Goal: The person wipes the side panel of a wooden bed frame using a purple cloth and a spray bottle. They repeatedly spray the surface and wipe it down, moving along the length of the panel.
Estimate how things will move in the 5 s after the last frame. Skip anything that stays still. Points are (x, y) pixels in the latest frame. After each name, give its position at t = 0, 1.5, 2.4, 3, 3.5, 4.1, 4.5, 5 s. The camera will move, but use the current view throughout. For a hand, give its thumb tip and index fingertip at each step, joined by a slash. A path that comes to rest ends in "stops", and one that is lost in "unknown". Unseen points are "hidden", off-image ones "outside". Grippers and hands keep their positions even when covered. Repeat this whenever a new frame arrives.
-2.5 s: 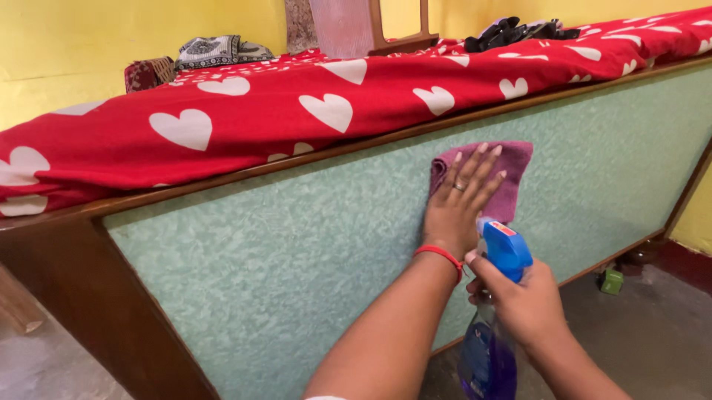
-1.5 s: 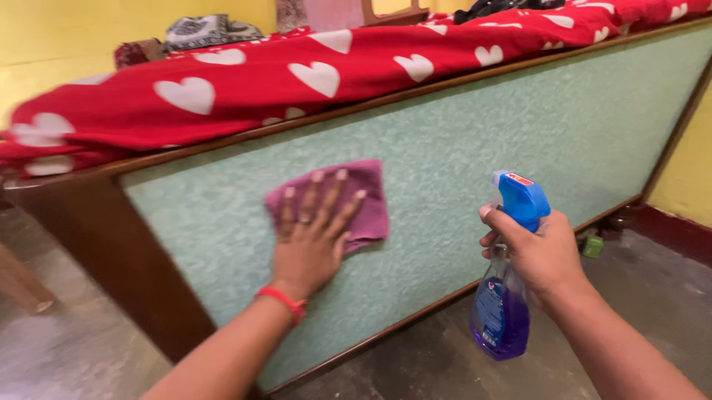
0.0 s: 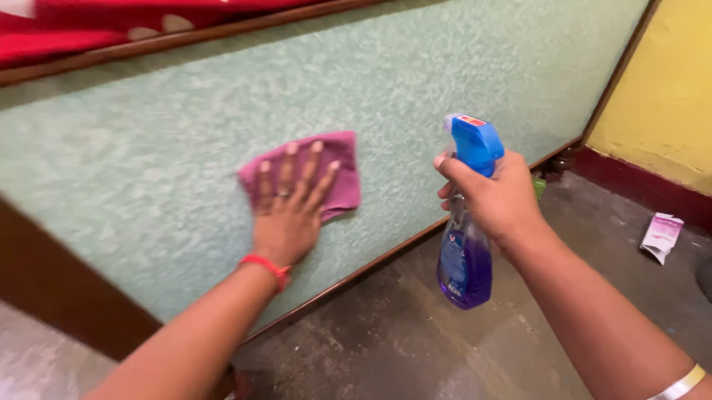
purple cloth: (305, 178) (372, 217) (279, 300) (378, 256) (403, 233) (258, 282) (317, 257) (382, 206)
spray bottle with blue head and purple liquid: (467, 213) (492, 208) (489, 213) (510, 211) (513, 219) (471, 251) (490, 248) (485, 234)
left hand: (322, 204)/(334, 161) (360, 237)/(389, 206) (264, 322)/(298, 292) (369, 276)/(389, 252) (403, 256)/(415, 230) (250, 305)/(281, 274) (309, 274)/(338, 248) (380, 221)/(402, 197)
right hand: (439, 159)/(442, 164) (467, 159)/(470, 162) (462, 160)/(465, 162) (479, 167)/(482, 173) (481, 179)/(485, 187) (426, 199)/(431, 203) (444, 201)/(450, 207) (440, 188)/(444, 191)

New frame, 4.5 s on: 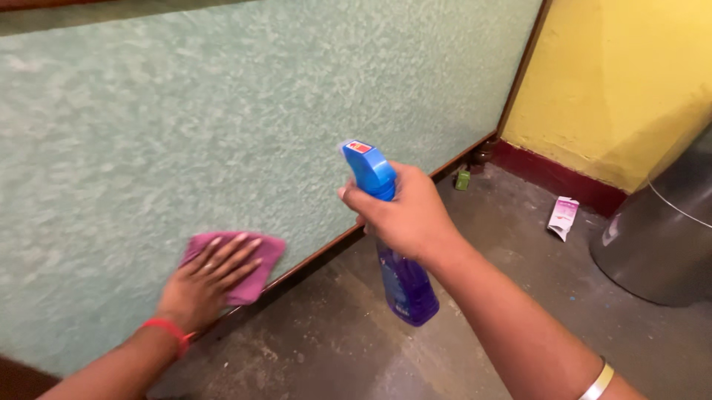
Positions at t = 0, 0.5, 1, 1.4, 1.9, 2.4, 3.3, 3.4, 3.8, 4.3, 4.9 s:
purple cloth: (234, 266) (303, 204) outside (91, 256) (281, 167) (43, 222) (252, 153) (264, 149) (97, 188) outside (276, 147)
spray bottle with blue head and purple liquid: (393, 236) (387, 222) (286, 242) (279, 254) (308, 238) (271, 244) (337, 227) (345, 221) (288, 225) (243, 240) (330, 212)
left hand: (226, 285)/(258, 253) (302, 220)/(323, 194) (46, 332)/(63, 270) (116, 286)/(137, 234) (291, 205)/(293, 172) (92, 255)/(89, 194) (263, 183)/(271, 132) (273, 179)/(284, 130) (122, 226)/(129, 160) (40, 232)/outside (270, 172)/(291, 126)
right hand: (344, 192)/(352, 197) (339, 178)/(345, 182) (217, 188)/(233, 190) (207, 206)/(223, 210) (255, 192)/(266, 197) (205, 188)/(225, 192) (283, 180)/(294, 184) (300, 172)/(312, 178) (235, 163)/(249, 171) (180, 176)/(198, 183) (289, 160)/(297, 161)

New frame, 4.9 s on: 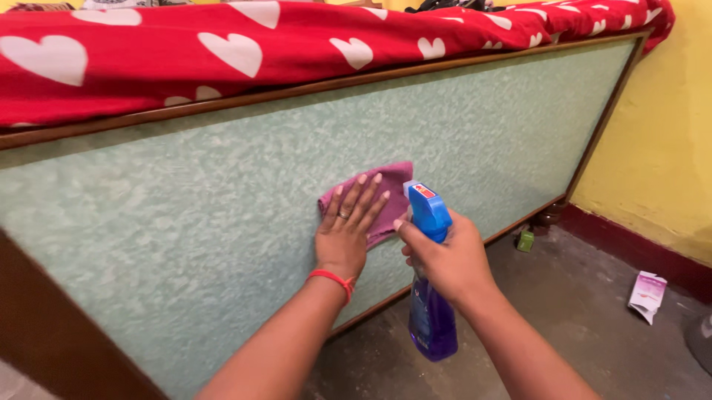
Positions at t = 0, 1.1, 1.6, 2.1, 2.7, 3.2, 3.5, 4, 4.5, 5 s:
purple cloth: (369, 203) (262, 196) (292, 193) (163, 201) (265, 167) (282, 173) (170, 184) (176, 203) (181, 235) (198, 277)
spray bottle with blue head and purple liquid: (429, 273) (411, 282) (363, 277) (147, 350) (287, 253) (287, 267) (125, 339) (303, 282) (360, 264) (348, 307)
left hand: (361, 223)/(386, 187) (295, 224)/(261, 178) (319, 238)/(303, 174) (191, 262)/(172, 182) (280, 215)/(267, 157) (268, 240)/(262, 173) (184, 257)/(137, 190) (197, 268)/(148, 204) (183, 294)/(160, 221) (177, 332)/(185, 261)
right hand: (399, 224)/(403, 225) (387, 225)/(392, 225) (346, 225)/(355, 221) (195, 263)/(220, 207) (294, 216)/(309, 165) (293, 214)/(310, 163) (189, 257)/(196, 225) (327, 207)/(328, 206) (362, 208)/(366, 216) (344, 254)/(351, 256)

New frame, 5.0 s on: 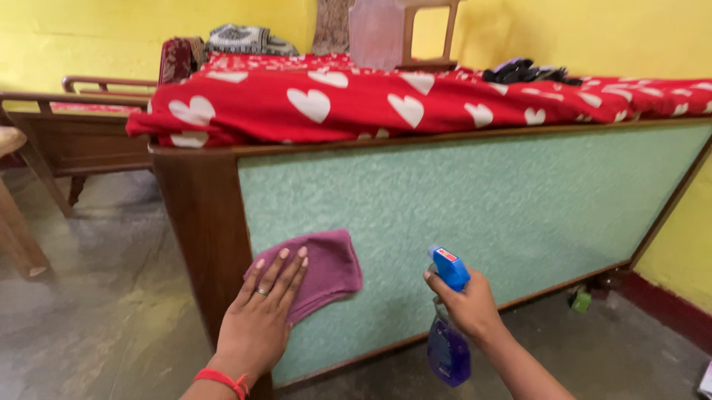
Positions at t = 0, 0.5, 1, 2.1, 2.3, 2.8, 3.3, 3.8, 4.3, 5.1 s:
purple cloth: (310, 274) (305, 335) (310, 346) (306, 348) (314, 340) (413, 286) (344, 268) (408, 259) (428, 249) (440, 213)
spray bottle with blue head and purple liquid: (448, 318) outside outside outside stops
left hand: (287, 317)/(304, 259) (274, 375)/(302, 321) outside/(310, 339) outside/(305, 339) outside/(312, 334) (402, 316)/(411, 284) (324, 312)/(329, 269) (401, 296)/(411, 252) (404, 282)/(416, 253) (419, 264)/(431, 224)
right hand: (429, 277)/(432, 280) (409, 399)/(416, 386) outside (333, 385)/(322, 345) (328, 371)/(330, 327) (405, 314)/(420, 277) (328, 304)/(340, 261) (404, 293)/(414, 250) (396, 277)/(427, 241) (426, 251)/(439, 211)

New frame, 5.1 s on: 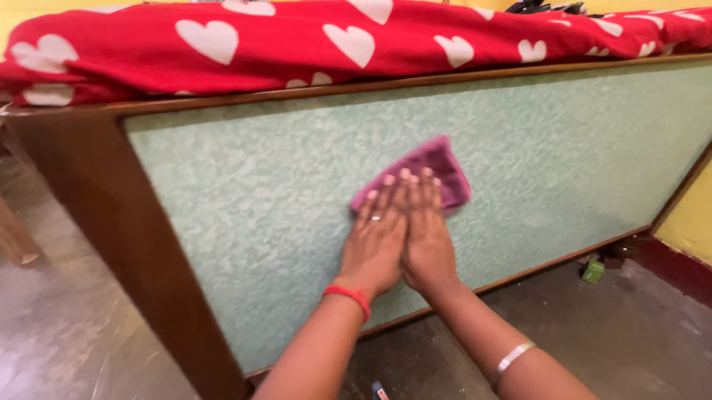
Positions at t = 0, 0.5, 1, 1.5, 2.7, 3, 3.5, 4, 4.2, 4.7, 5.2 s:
purple cloth: (415, 181) (400, 174) (256, 168) (423, 163) (345, 134) (444, 144) (352, 137) (250, 146) (232, 165) (272, 263) (463, 165)
left hand: (394, 239)/(407, 194) (364, 236)/(374, 180) (234, 268)/(216, 197) (390, 220)/(399, 184) (332, 214)/(310, 146) (412, 202)/(416, 150) (307, 227)/(304, 156) (208, 247)/(187, 171) (194, 252)/(162, 182) (180, 233)/(102, 189) (183, 228)/(102, 196)
right hand: (400, 225)/(412, 179) (359, 211)/(383, 166) (218, 221)/(208, 168) (386, 202)/(407, 156) (323, 179)/(316, 129) (404, 180)/(421, 129) (307, 176)/(320, 127) (215, 188)/(203, 133) (203, 222)/(188, 167) (267, 310)/(233, 277) (424, 198)/(452, 145)

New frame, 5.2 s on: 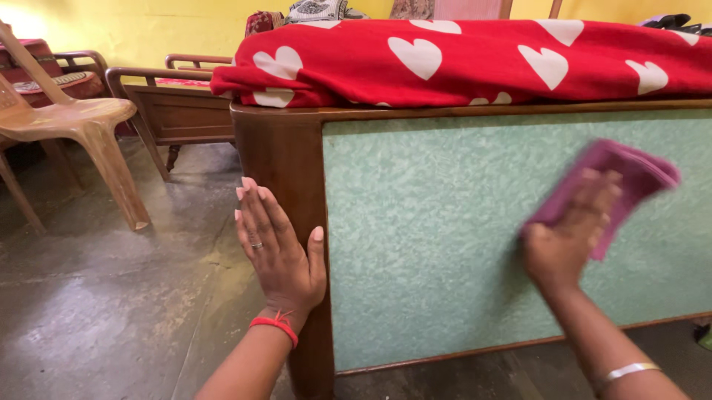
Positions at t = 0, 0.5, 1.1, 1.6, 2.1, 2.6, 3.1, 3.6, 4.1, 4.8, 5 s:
purple cloth: (601, 198) (533, 169) (544, 158) (580, 154) (369, 184) (514, 183) (546, 217) (396, 258) (604, 244) (484, 204) (582, 214)
left hand: (315, 226)/(260, 188) (320, 223)/(267, 185) (334, 213)/(292, 163) (333, 210)/(290, 162) (326, 208)/(285, 157) (311, 208)/(268, 158) (334, 245)/(313, 224) (392, 305)/(379, 287) (332, 258)/(320, 234) unknown
right hand: (540, 227)/(593, 175) (466, 206)/(507, 144) (497, 174)/(527, 137) (554, 146)/(604, 121) (324, 212)/(322, 168) (472, 189)/(508, 150) (518, 212)/(570, 192) (365, 276)/(373, 248) (594, 237)/(634, 224) (446, 207)/(477, 180) (576, 200)/(615, 180)

